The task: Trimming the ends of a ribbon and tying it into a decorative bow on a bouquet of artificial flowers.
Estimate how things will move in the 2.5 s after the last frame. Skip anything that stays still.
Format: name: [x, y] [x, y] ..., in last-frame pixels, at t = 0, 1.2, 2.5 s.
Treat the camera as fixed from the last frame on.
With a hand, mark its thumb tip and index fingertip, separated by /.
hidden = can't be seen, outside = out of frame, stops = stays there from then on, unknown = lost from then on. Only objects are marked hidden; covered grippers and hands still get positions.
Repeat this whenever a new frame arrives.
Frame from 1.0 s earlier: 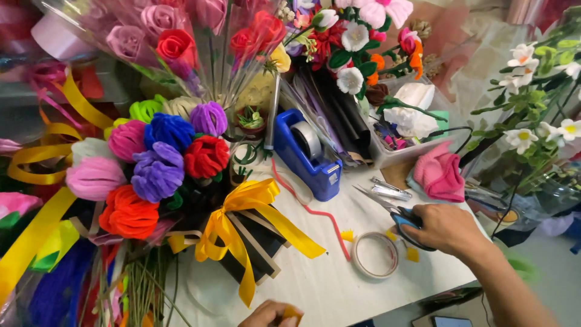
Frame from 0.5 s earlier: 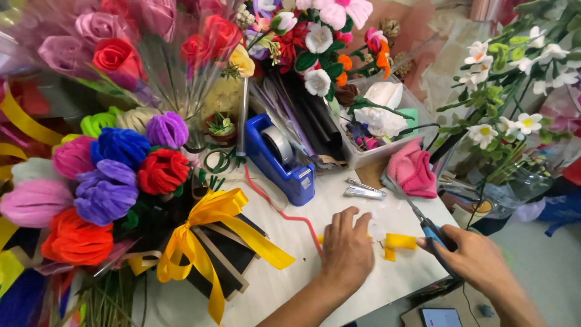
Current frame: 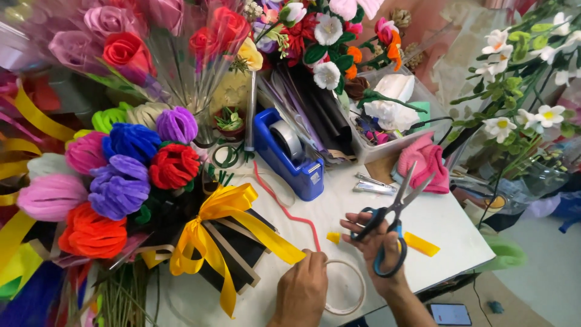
blue and black scissors: [392, 218] [404, 216] [382, 205]
roll of tape: [341, 287] [350, 226] [350, 226]
red pipe cleaner: [286, 213] [270, 203] hidden
left hand: [325, 272]/[328, 257] [321, 248]/[302, 234] outside
right hand: [394, 234]/[361, 216] [393, 225]/[389, 218] [386, 217]/[404, 206]

